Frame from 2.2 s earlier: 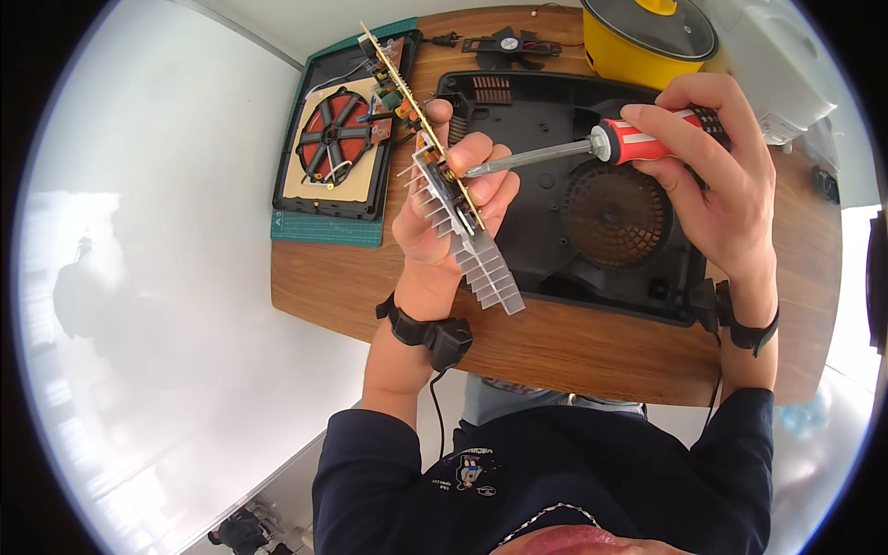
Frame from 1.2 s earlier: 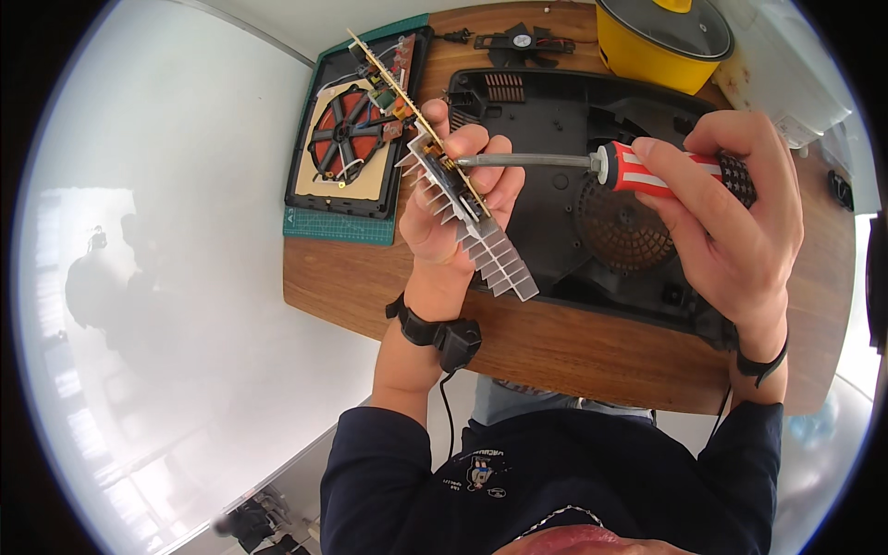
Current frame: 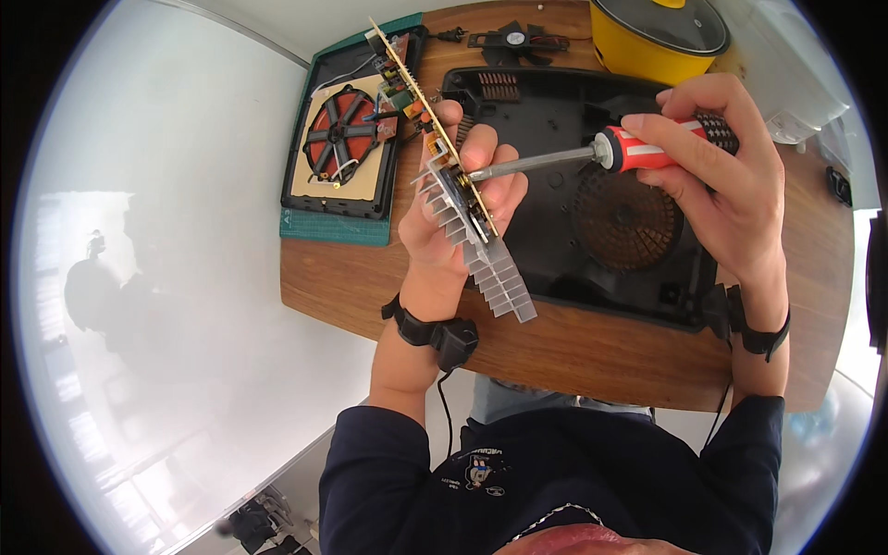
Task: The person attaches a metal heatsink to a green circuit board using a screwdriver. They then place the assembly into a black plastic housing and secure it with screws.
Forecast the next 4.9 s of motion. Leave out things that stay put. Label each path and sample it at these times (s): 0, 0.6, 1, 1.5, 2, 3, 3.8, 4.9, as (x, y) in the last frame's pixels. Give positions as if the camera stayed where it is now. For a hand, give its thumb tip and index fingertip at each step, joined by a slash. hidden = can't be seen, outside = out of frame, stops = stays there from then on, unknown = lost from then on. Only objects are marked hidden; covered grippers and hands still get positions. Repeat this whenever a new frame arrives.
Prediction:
red and white screwdriver: (613, 148) (613, 149) (612, 149) (602, 150) (597, 149) (604, 127) (587, 133) (589, 125)
finned metal heatsink: (479, 244) (478, 254) (464, 249) (459, 254) (458, 250) (473, 226) (452, 225) (446, 222)
small brass screw: (465, 179) (470, 185) (460, 180) (457, 185) (456, 186) (472, 159) (445, 161) (440, 160)
left hand: (414, 211)/(447, 100) (411, 207)/(470, 109) (403, 209)/(464, 108) (393, 212)/(467, 109) (393, 209)/(469, 107) (402, 193)/(463, 104) stops
right hand: (654, 175)/(641, 121) (675, 162)/(665, 127) (690, 162)/(681, 130) (667, 173)/(671, 105) (688, 145)/(661, 93) (704, 100)/(676, 75) (712, 110)/(667, 65) (725, 95)/(669, 63)

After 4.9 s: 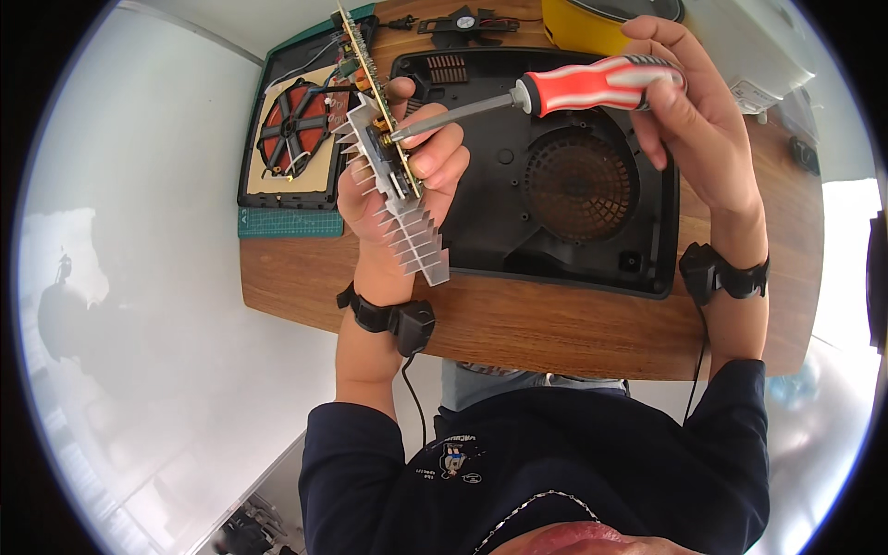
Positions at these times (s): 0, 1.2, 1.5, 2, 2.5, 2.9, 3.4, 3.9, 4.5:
red and white screwdriver: (536, 94) (528, 114) (542, 112) (539, 114) (548, 115) (554, 118) (558, 117) (537, 123) (538, 122)
green and tan circuit board: (377, 94) (379, 98) (390, 101) (390, 104) (400, 88) (408, 89) (406, 93) (380, 104) (377, 109)
finned metal heatsink: (394, 198) (379, 206) (403, 214) (408, 217) (420, 199) (431, 204) (429, 207) (398, 216) (391, 218)
small brass screw: (387, 139) (379, 145) (399, 148) (400, 155) (426, 132) (447, 135) (448, 137) (402, 148) (383, 152)
left hand: (344, 174)/(403, 83) (330, 180)/(405, 82) (345, 191)/(421, 72) (325, 174)/(424, 73) (339, 142)/(431, 74) (351, 148)/(439, 80) (349, 153)/(436, 87) (318, 158)/(412, 91) (307, 161)/(407, 91)
right hand: (673, 55)/(617, 32) (642, 100)/(600, 90) (639, 93)/(603, 79) (633, 96)/(601, 78) (608, 118)/(587, 97) (598, 145)/(582, 96) (620, 123)/(597, 98) (647, 106)/(600, 68) (650, 154)/(623, 54)

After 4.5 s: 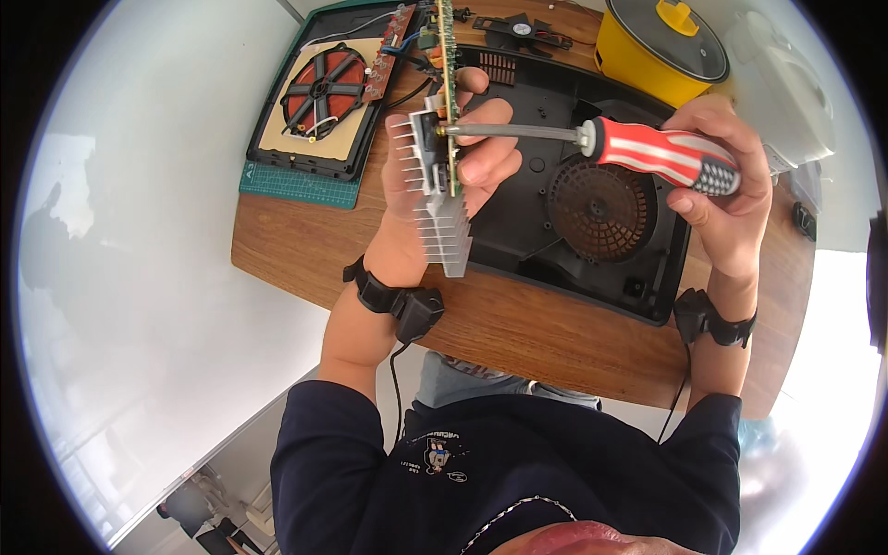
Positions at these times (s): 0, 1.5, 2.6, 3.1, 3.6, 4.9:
green and tan circuit board: (450, 86) (456, 85) (469, 85) (472, 82) (468, 81) (460, 84)
finned metal heatsink: (436, 197) (443, 199) (455, 198) (461, 198) (458, 195) (453, 195)
small brass screw: (441, 130) (454, 134) (472, 135) (481, 133) (476, 127) (473, 126)
left hand: (362, 118)/(481, 77) (369, 123)/(489, 81) (394, 114)/(498, 81) (401, 115)/(500, 82) (394, 109)/(494, 79) (374, 115)/(490, 77)
right hand: (691, 193)/(683, 102) (689, 169)/(678, 99) (667, 153)/(636, 122) (651, 175)/(651, 121) (639, 178)/(631, 123) (639, 165)/(645, 121)

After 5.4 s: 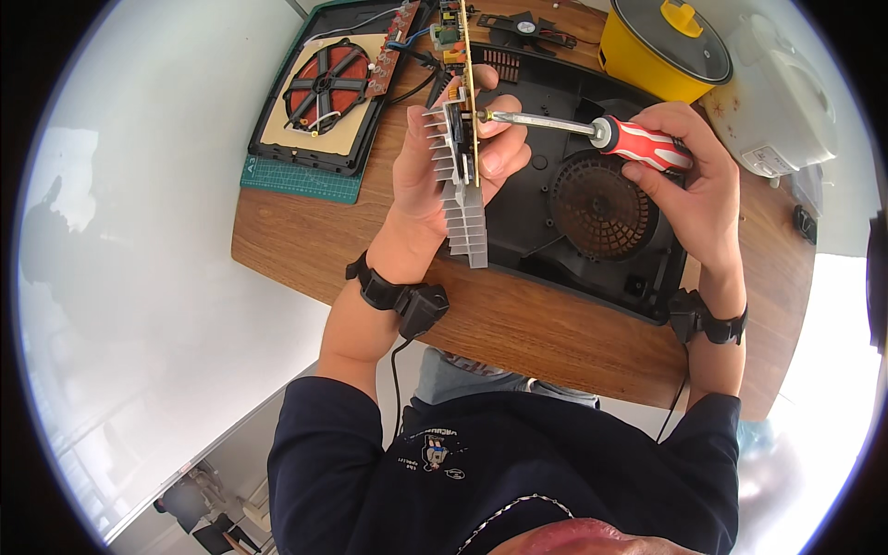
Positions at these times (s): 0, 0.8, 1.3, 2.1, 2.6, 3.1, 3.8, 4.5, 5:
red and white screwdriver: (606, 133) (619, 112) (679, 117) (728, 239) (726, 237) (727, 236) (753, 273) stops
green and tan circuit board: (466, 76) (438, 78) (441, 76) (438, 68) (444, 72) (451, 68) (457, 71) (515, 11) (526, 21)
finned metal heatsink: (459, 186) (431, 183) (429, 185) (427, 184) (430, 185) (440, 183) (446, 175) (595, 84) (612, 82)
small brass screw: (483, 115) (524, 77) (603, 70) (705, 186) (701, 186) (702, 186) hidden hidden hidden
left hand: (380, 108)/(493, 71) (358, 113)/(465, 64) (393, 106)/(477, 68) (437, 93)/(469, 77) (440, 93)/(474, 77) (438, 102)/(480, 75) (379, 111)/(486, 63) (544, 21)/(557, 17) (557, 28)/(556, 25)
right hand: (632, 169)/(637, 124) (648, 147)/(652, 116) (702, 157)/(710, 131) (731, 270)/(744, 256) (729, 271)/(743, 251) (727, 272)/(745, 247) (711, 228)/(718, 202) (611, 85)/(608, 41) (610, 90)/(625, 53)

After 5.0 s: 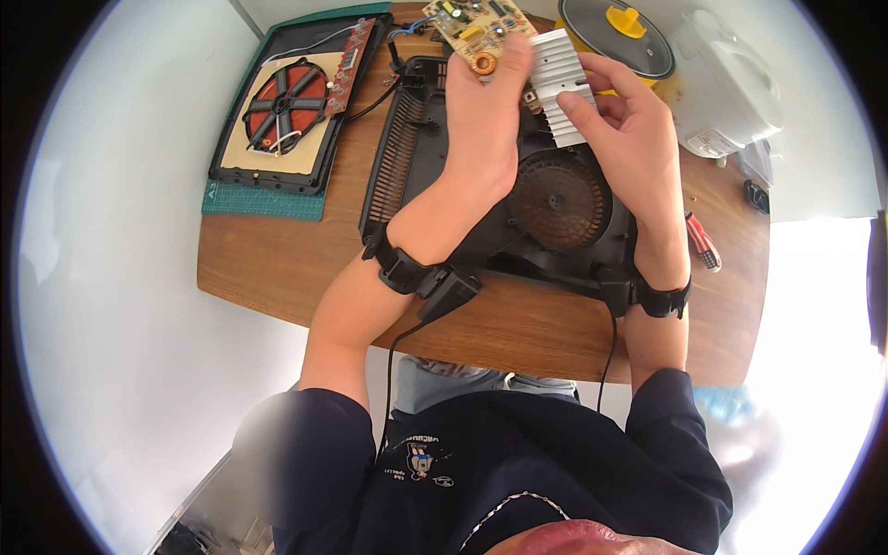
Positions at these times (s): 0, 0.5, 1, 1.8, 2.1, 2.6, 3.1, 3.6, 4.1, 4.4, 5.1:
green and tan circuit board: (483, 36) (489, 43) (497, 48) (495, 37) (496, 43) (513, 34) (534, 40) (525, 14) (503, 4) (512, 14) (502, 23)
finned metal heatsink: (562, 87) (581, 81) (585, 85) (572, 90) (575, 91) (584, 102) (601, 100) (593, 56) (552, 46) (534, 71) (507, 79)
left hand: (512, 42)/(510, 39) (484, 52)/(494, 39) (493, 54)/(504, 42) (555, 75)/(513, 44) (556, 76)/(516, 45) (572, 84)/(535, 50) (586, 89)/(546, 62) (575, 75)/(518, 60) (572, 70)/(555, 56) (547, 67)/(550, 68) (506, 67)/(520, 68)
right hand: (561, 96)/(574, 60) (594, 86)/(599, 57) (603, 86)/(600, 57) (584, 93)/(581, 62) (582, 93)/(579, 64) (589, 102)/(588, 80) (609, 103)/(607, 84) (604, 70)/(603, 45) (568, 70)/(560, 38) (556, 95)/(537, 54) (537, 123)/(512, 66)

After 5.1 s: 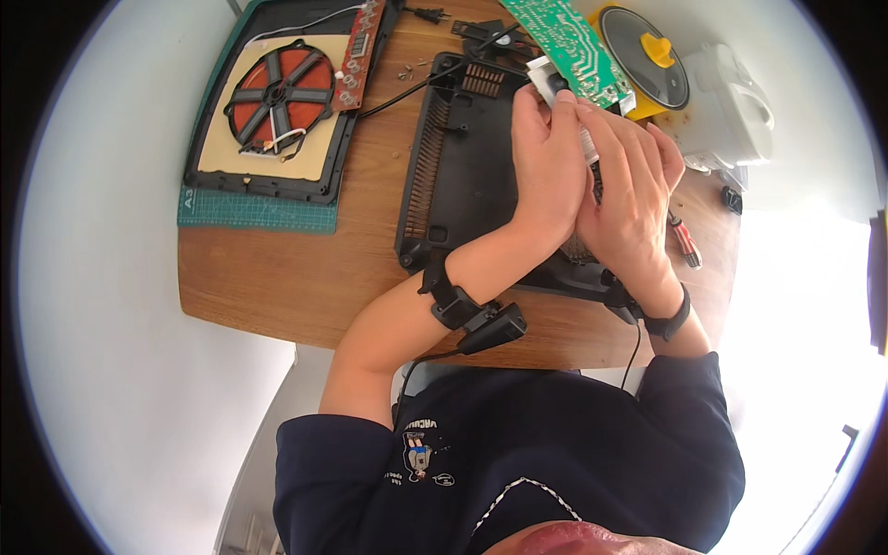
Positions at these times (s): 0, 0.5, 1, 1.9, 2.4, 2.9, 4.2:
green and tan circuit board: (572, 49) (549, 50) (529, 66) (534, 80) (547, 79) (546, 64) (546, 103)
finned metal heatsink: (566, 108) (538, 120) (494, 135) (499, 146) (513, 144) (528, 191) (509, 156)
left hand: (563, 92)/(572, 92) (534, 96)/(538, 86) (492, 118)/(496, 101) (494, 130)/(500, 114) (508, 130)/(511, 123) (515, 134)/(528, 123) (506, 138)/(512, 134)
right hand: (590, 158)/(589, 107) (608, 121)/(625, 70) (534, 87)/(528, 70) (535, 101)/(532, 81) (557, 53)/(572, 6) (405, 132)/(399, 127) (539, 122)/(534, 105)

